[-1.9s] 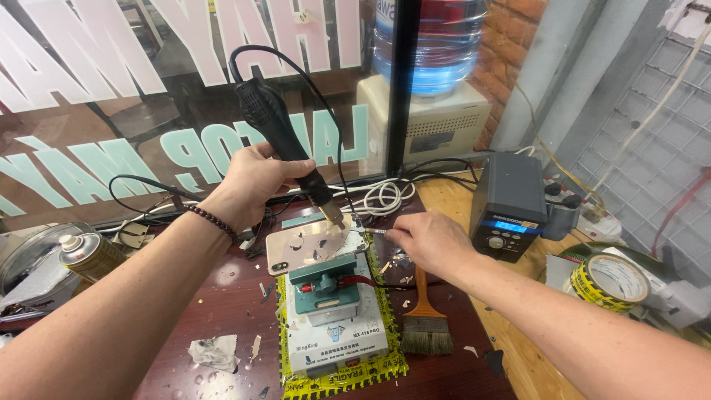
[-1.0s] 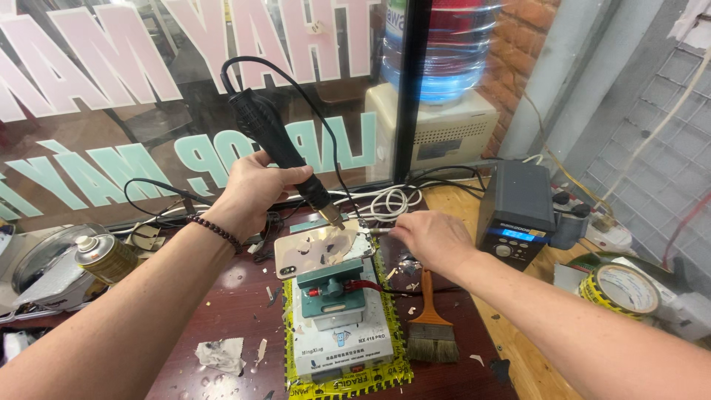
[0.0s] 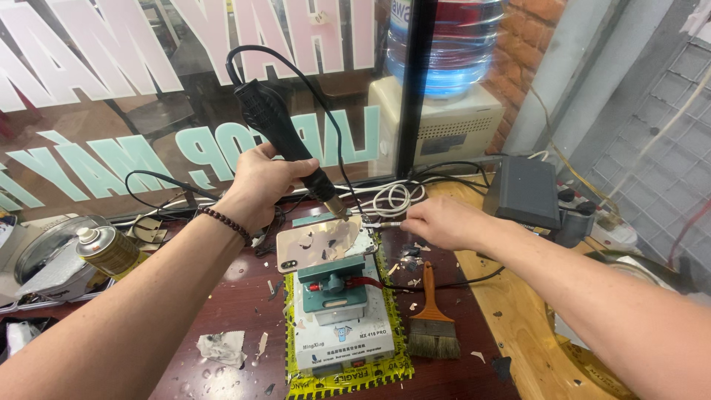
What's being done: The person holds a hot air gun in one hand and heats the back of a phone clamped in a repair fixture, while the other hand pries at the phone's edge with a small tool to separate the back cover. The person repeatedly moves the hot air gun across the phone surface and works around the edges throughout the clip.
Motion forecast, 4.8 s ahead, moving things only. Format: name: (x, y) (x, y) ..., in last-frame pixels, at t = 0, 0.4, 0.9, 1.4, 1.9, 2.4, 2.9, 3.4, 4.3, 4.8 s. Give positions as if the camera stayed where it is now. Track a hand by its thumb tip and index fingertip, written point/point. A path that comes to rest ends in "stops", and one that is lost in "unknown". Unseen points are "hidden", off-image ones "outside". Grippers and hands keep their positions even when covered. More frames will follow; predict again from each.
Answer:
black hot air gun: (287, 140) (286, 140) (298, 136) (318, 130) (313, 127) (293, 127) (279, 134) (306, 132) (280, 140) (251, 146)
small metal pry tool: (387, 224) (388, 218) (383, 217) (382, 218) (390, 216) (390, 216) (387, 216) (382, 219) (375, 225) (360, 229)
left hand: (314, 165)/(306, 157) (315, 162)/(307, 155) (325, 159)/(318, 152) (339, 156)/(333, 141) (334, 156)/(329, 142) (314, 152)/(311, 141) (300, 157)/(298, 149) (327, 155)/(323, 147) (304, 161)/(301, 153) (275, 169)/(274, 158)
right hand: (406, 225)/(413, 227) (405, 218)/(407, 217) (398, 216)/(400, 215) (395, 221)/(401, 217) (406, 221)/(407, 212) (404, 221)/(406, 213) (402, 221)/(403, 213) (397, 220)/(402, 223) (390, 226)/(399, 235) (375, 235)/(380, 238)

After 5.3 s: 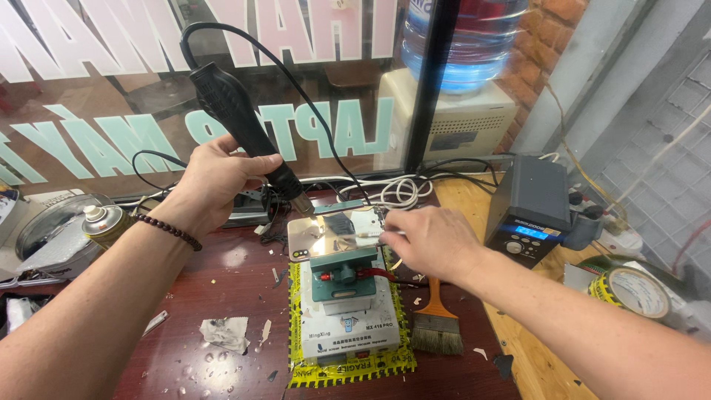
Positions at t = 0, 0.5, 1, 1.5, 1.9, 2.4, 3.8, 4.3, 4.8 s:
black hot air gun: (249, 134) (255, 140) (297, 128) (310, 123) (304, 118) (288, 135) stops
small metal pry tool: (368, 236) (382, 218) (392, 226) (384, 223) (395, 211) (386, 218) (381, 214) (377, 225) (380, 225)
left hand: (276, 160)/(273, 148) (281, 164)/(277, 154) (322, 151)/(316, 142) (333, 144)/(327, 137) (327, 138)/(321, 129) (313, 155)/(307, 147) (310, 151)/(303, 145) (306, 153)/(298, 146) (312, 156)/(306, 148)
right hand: (385, 237)/(395, 237) (396, 221)/(405, 223) (404, 236)/(410, 239) (393, 231)/(400, 242) (404, 216)/(407, 229) (399, 223)/(406, 234) (398, 218)/(401, 218) (391, 226)/(397, 228) (390, 226)/(397, 226)

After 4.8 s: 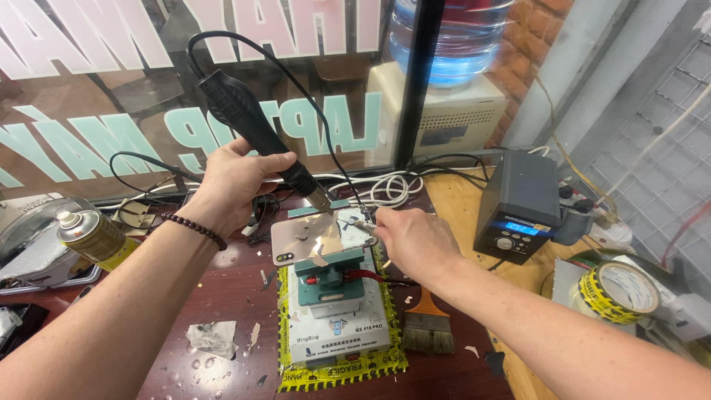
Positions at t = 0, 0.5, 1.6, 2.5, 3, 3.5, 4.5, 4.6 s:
small metal pry tool: (366, 228) (364, 226) (367, 220) (366, 222) (362, 220) (358, 222) (383, 216) (381, 228)
left hand: (291, 158)/(286, 149) (297, 156)/(290, 147) (278, 155)/(270, 147) (299, 152)/(293, 142) (299, 153)/(294, 141) (297, 154)/(291, 145) (287, 156)/(281, 151) (286, 159)/(280, 153)
right hand: (376, 228)/(383, 228) (375, 229)/(381, 229) (386, 225)/(385, 226) (387, 229)/(390, 226) (380, 225)/(382, 225) (374, 226)/(376, 227) (391, 226)/(391, 229) (401, 225)/(399, 226)

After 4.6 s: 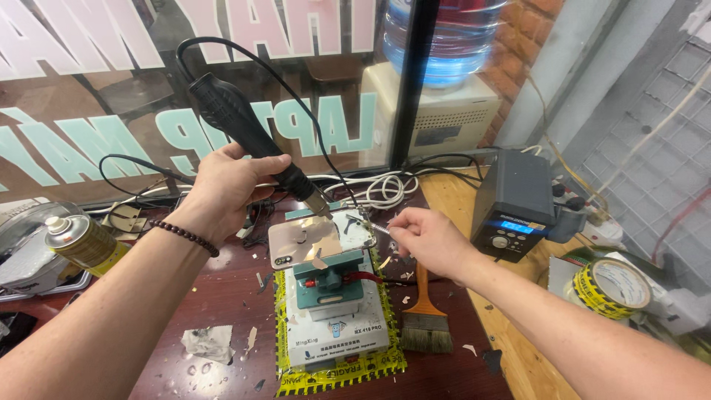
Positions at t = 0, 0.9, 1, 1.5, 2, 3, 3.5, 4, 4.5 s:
black hot air gun: (256, 141) (253, 151) (252, 153) (245, 155) (249, 160) (242, 147) (250, 139) (252, 138) (238, 144)
small metal pry tool: (380, 229) (371, 225) (362, 223) (383, 229) (380, 257) (364, 212) (359, 205) (358, 211) (355, 212)
left hand: (284, 161)/(278, 155) (280, 167)/(275, 165) (278, 170)/(272, 166) (273, 173)/(268, 168) (278, 180)/(272, 175) (269, 157)/(263, 158) (277, 155)/(272, 150) (278, 155)/(274, 149) (268, 159)/(259, 153)
right hand: (400, 226)/(398, 227) (383, 229)/(380, 233) (379, 227)/(378, 232) (399, 233)/(396, 239) (396, 263)/(394, 265) (386, 210)/(384, 206) (376, 200)/(375, 196) (375, 207)/(376, 208) (371, 211)/(375, 212)

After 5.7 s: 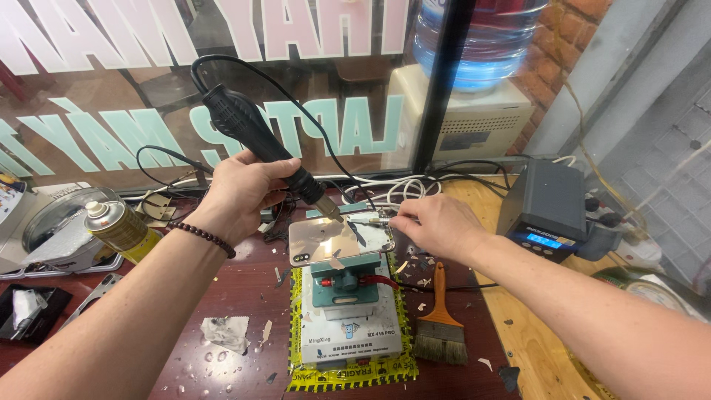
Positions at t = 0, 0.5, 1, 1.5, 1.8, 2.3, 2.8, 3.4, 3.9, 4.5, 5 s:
black hot air gun: (267, 147) (264, 146) (262, 148) (267, 140) (266, 145) (259, 148) (260, 145) (273, 140) (278, 136) stops
small metal pry tool: (377, 221) (373, 217) (373, 218) (393, 211) (387, 218) (387, 213) (378, 214) stops
left hand: (294, 162)/(288, 160) (291, 163)/(285, 162) (285, 162)/(283, 160) (291, 154)/(288, 153) (290, 159)/(285, 158) (284, 161)/(277, 160) (288, 159)/(282, 155) (298, 155)/(292, 151) (304, 153)/(295, 150) (306, 155)/(297, 149) (308, 153)/(302, 147)
right hand: (395, 222)/(404, 223) (389, 218)/(405, 230) (383, 217)/(397, 243) (407, 216)/(417, 235) (400, 221)/(416, 233) (406, 217)/(407, 214) (402, 213)/(403, 211) (396, 209)/(396, 209) (395, 210)/(394, 207) (393, 212)/(396, 212) (391, 205)/(395, 206)

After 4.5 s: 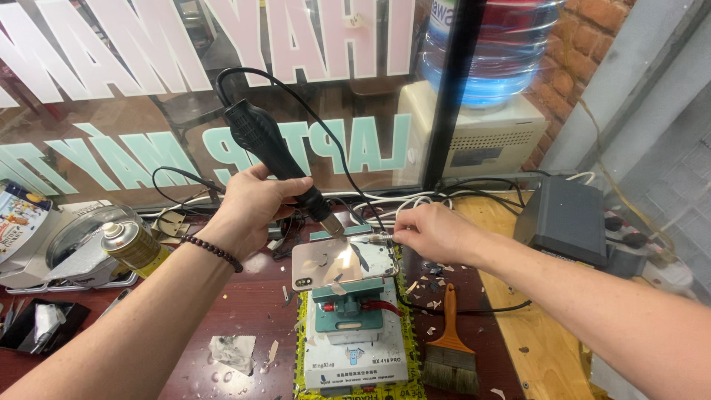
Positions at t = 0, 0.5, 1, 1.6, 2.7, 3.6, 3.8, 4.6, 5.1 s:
black hot air gun: (282, 164) (284, 164) (279, 162) (284, 162) (269, 163) (280, 184) (290, 188) stops
small metal pry tool: (381, 237) (381, 233) (378, 236) (378, 238) (374, 241) (398, 267) (396, 268) (391, 270) (390, 271)
left hand: (306, 182)/(299, 176) (308, 180)/(303, 173) (304, 179)/(299, 173) (310, 179)/(304, 171) (295, 179)/(290, 170) (304, 203)/(299, 196) (313, 207)/(310, 200) stops
right hand: (397, 237)/(400, 236) (394, 230)/(399, 230) (395, 234)/(398, 236) (394, 235)/(401, 239) (390, 239)/(396, 239) (414, 269)/(423, 267) (417, 268)/(421, 263) (407, 270)/(414, 270) (407, 269)/(415, 270)

